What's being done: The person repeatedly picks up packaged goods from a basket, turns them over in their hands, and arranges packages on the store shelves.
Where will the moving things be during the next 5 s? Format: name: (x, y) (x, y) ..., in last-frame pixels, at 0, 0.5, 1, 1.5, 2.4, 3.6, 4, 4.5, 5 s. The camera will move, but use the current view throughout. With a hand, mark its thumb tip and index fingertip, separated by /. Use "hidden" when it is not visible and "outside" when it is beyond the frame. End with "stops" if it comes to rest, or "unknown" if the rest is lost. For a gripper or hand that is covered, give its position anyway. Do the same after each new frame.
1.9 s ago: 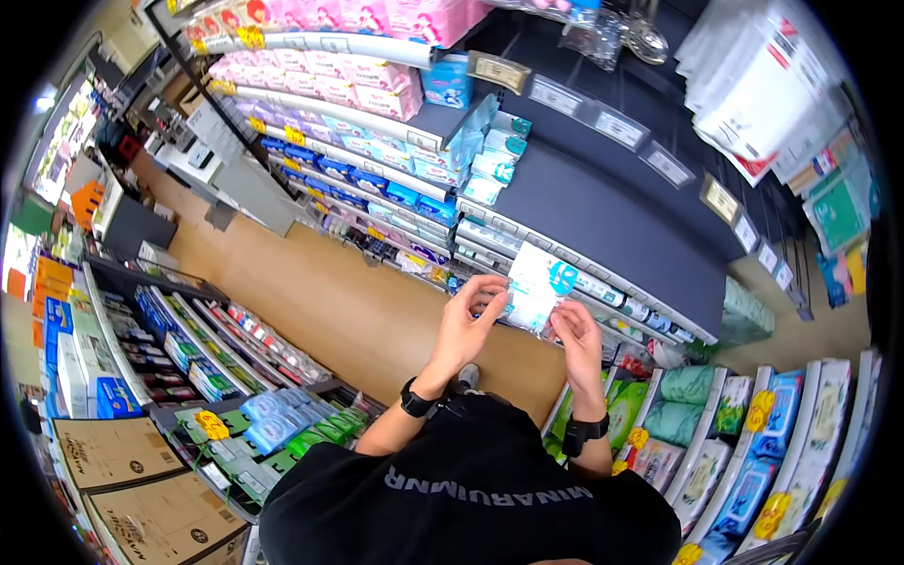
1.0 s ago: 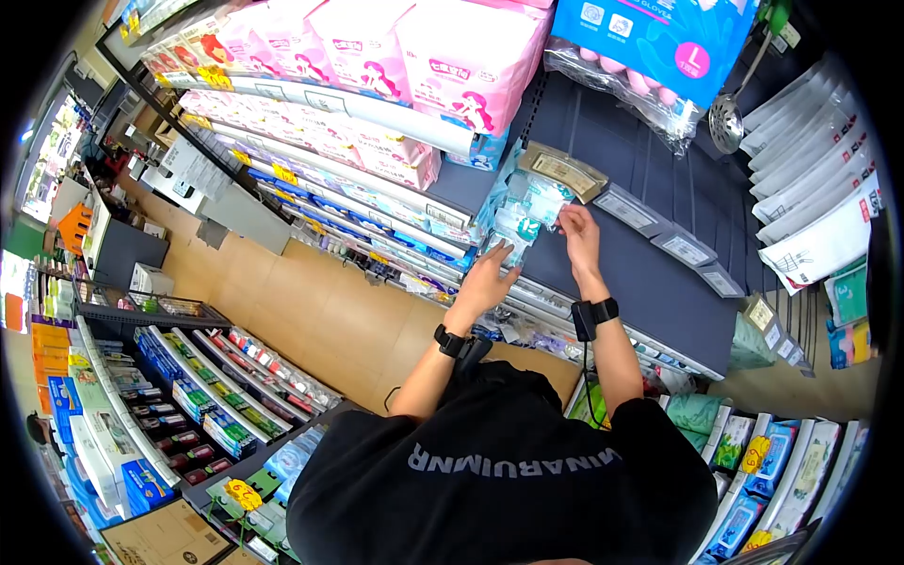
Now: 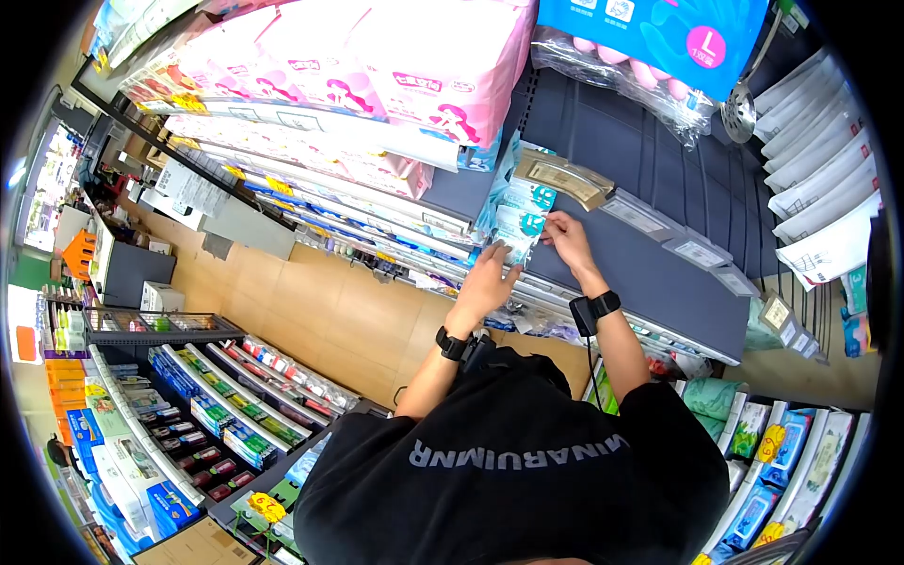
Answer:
left hand: (518, 268)/(508, 248) (520, 268)/(511, 249) (521, 271)/(512, 252) (521, 273)/(512, 254) (523, 274)/(513, 255) (605, 321)/(606, 311) (647, 439)/(658, 426) (615, 553)/(626, 548) outside
right hand: (545, 223)/(542, 221) (552, 219)/(555, 203) (548, 217)/(554, 199) (545, 222)/(552, 204) (529, 205)/(554, 179) (659, 349)/(670, 320) (679, 512)/(696, 493) outside outside

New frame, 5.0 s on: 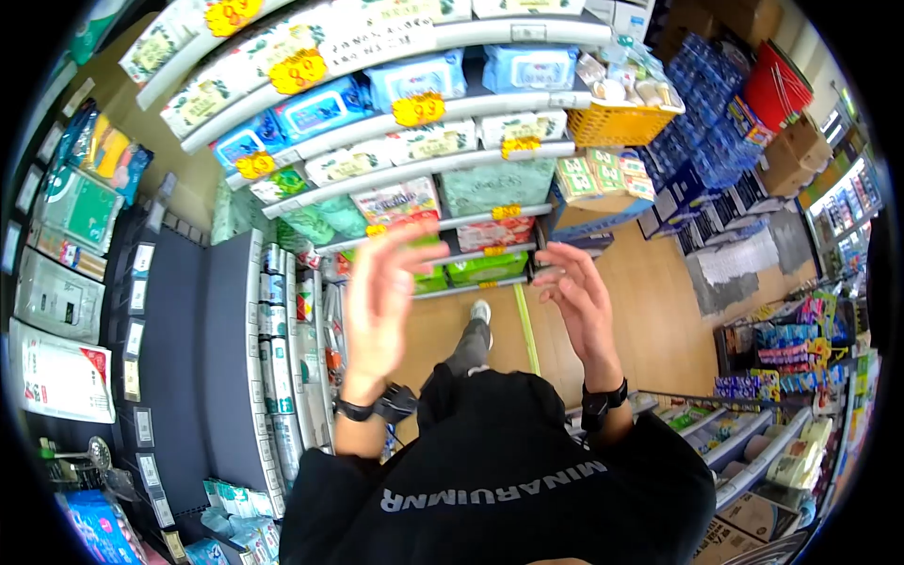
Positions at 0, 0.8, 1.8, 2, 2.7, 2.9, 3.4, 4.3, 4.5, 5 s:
white and teal floss pick packet: hidden hidden (585, 34) (585, 34) (585, 34) (585, 34) (586, 32) (608, 30) (611, 33) (664, 61)
left hand: (408, 270)/(412, 228) outside (639, 87)/(641, 78) (643, 104)/(643, 96) (615, 44)/(600, 35) (609, 39)/(587, 27) (604, 41)/(577, 29) (615, 39)/(606, 29) (624, 42)/(615, 38) (670, 65)/(665, 61)
right hand: (562, 282)/(554, 246) (673, 211)/(668, 188) (683, 141)/(677, 126) (679, 133)/(671, 121) (680, 96)/(670, 87) (681, 94)/(671, 85) (686, 92)/(677, 83) (687, 98)/(678, 91) (687, 99)/(678, 91) (695, 83)/(685, 77)

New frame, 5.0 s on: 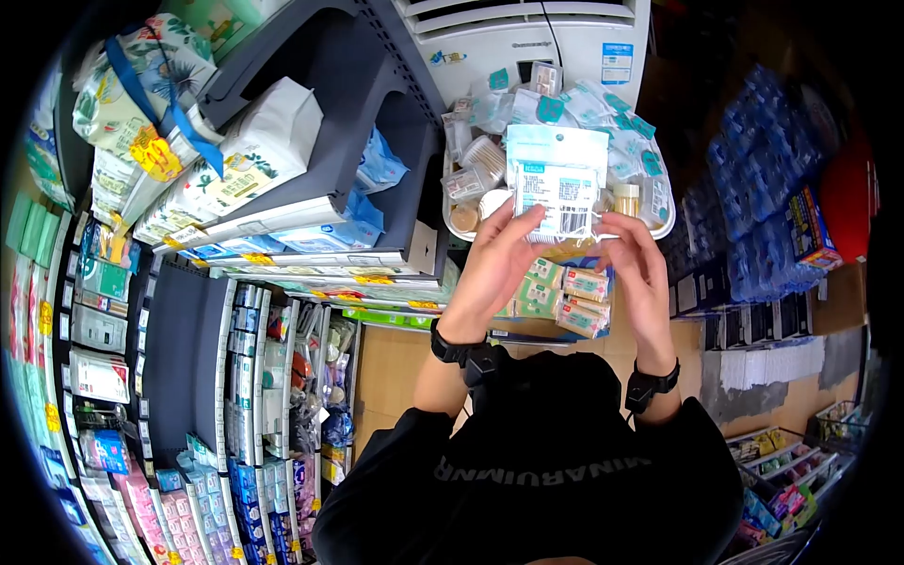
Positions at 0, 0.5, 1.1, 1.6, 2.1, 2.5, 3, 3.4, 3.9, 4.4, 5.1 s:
white and teal floss pick packet: (557, 181) (570, 215) (516, 235) (426, 276) (401, 319) (421, 335) (459, 355) (465, 370) (455, 387) (478, 386) (491, 395)
left hand: (535, 208)/(547, 186) (542, 233)/(556, 220) (484, 259)/(489, 249) (382, 296)/(397, 289) (360, 331)/(377, 321) (381, 350)/(379, 326) (425, 373)/(420, 365) (440, 398)/(444, 382) (434, 412)/(450, 394) (431, 394)/(462, 391) (446, 403)/(453, 394)
right hand: (613, 245)/(604, 218) (597, 261)/(602, 231) (539, 273)/(546, 246) (441, 315)/(448, 292) (407, 360)/(422, 337) (434, 380)/(445, 354) (474, 401)/(480, 373) (465, 423)/(480, 385) (456, 438)/(461, 406) (495, 416)/(511, 394) (504, 426)/(513, 404)

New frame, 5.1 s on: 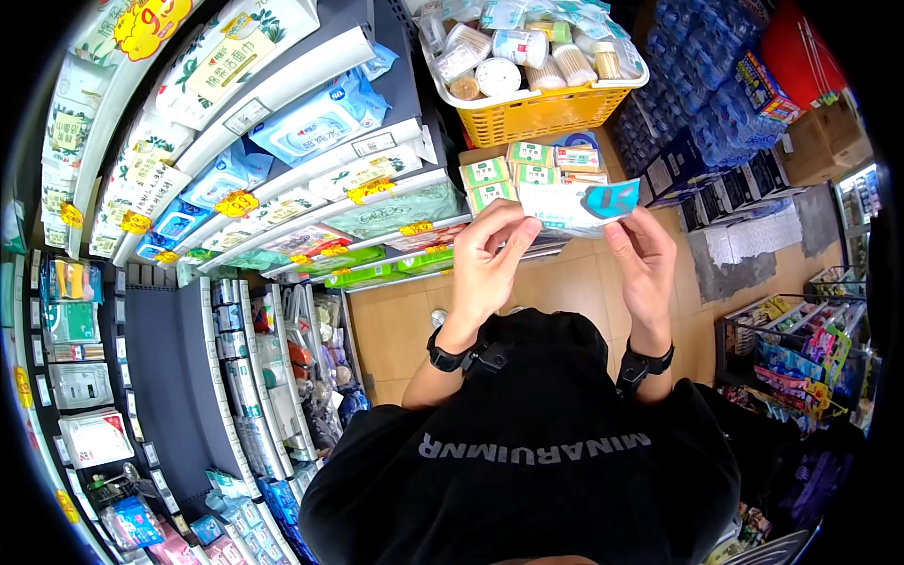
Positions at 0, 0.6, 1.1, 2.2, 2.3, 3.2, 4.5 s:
white and teal floss pick packet: (576, 208) (568, 209) (479, 212) (221, 392) (220, 404) (222, 463) (205, 487)
left hand: (536, 227)/(537, 218) (537, 234)/(532, 219) (461, 245)/(455, 234) (237, 410)/(238, 406) (236, 420)/(237, 417) (239, 474)/(239, 472) (215, 493)/(217, 497)
right hand: (607, 229)/(605, 204) (597, 227)/(595, 203) (522, 237)/(517, 208) (246, 377)/(238, 367) (241, 386)/(235, 378) (229, 439)/(226, 438) (208, 471)/(206, 470)

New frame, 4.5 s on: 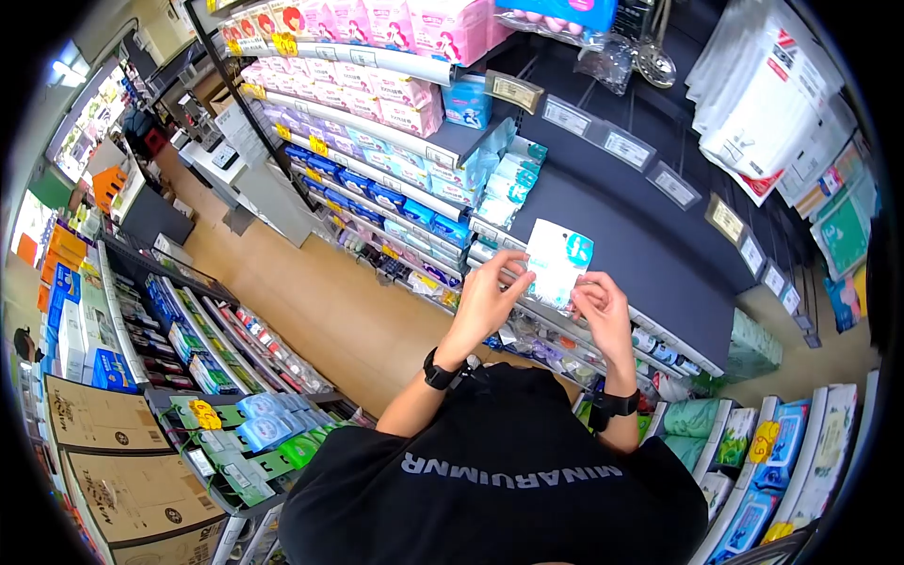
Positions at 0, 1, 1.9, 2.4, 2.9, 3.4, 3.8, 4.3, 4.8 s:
white and teal floss pick packet: (557, 264) (559, 182) (537, 158) (527, 159) (528, 150) stops
left hand: (534, 278)/(524, 258) (521, 209)/(511, 191) (515, 225)/(508, 212) (516, 222)/(508, 211) (516, 220)/(507, 209) (518, 222)/(509, 210) (518, 217)/(512, 204) (499, 211)/(507, 200) (519, 256)/(533, 245)
right hand: (574, 293)/(576, 282) (567, 200)/(571, 198) (547, 164)/(547, 167) (542, 166)/(540, 165) (540, 152)/(540, 159) (544, 165)/(543, 169) (562, 176)/(553, 174) (608, 228)/(590, 205) (630, 308)/(619, 285)

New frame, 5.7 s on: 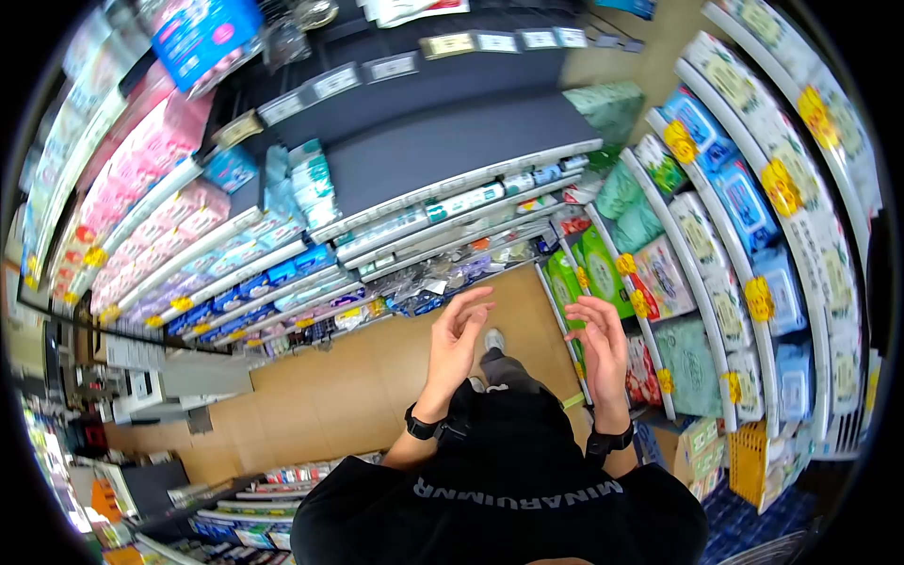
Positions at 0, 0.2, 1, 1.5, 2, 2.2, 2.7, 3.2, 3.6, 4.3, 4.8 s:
left hand: (486, 310)/(488, 290) (538, 324)/(544, 304) (666, 417)/(675, 393) (709, 485)/(722, 463) (726, 508)/(736, 493) (740, 503)/(748, 491) (758, 496)/(764, 488) (771, 508)/(776, 500) (785, 509)/(788, 502) (789, 492)/(799, 483) (790, 486)/(800, 478)
right hand: (589, 323)/(582, 298) (627, 353)/(625, 325) (712, 452)/(721, 430) (729, 523)/(738, 505) (733, 548)/(739, 535) (737, 548)/(742, 537) (751, 538)/(754, 529) (768, 530)/(771, 523) (778, 514)/(781, 508) (782, 486)/(787, 484) (782, 489)/(783, 487)

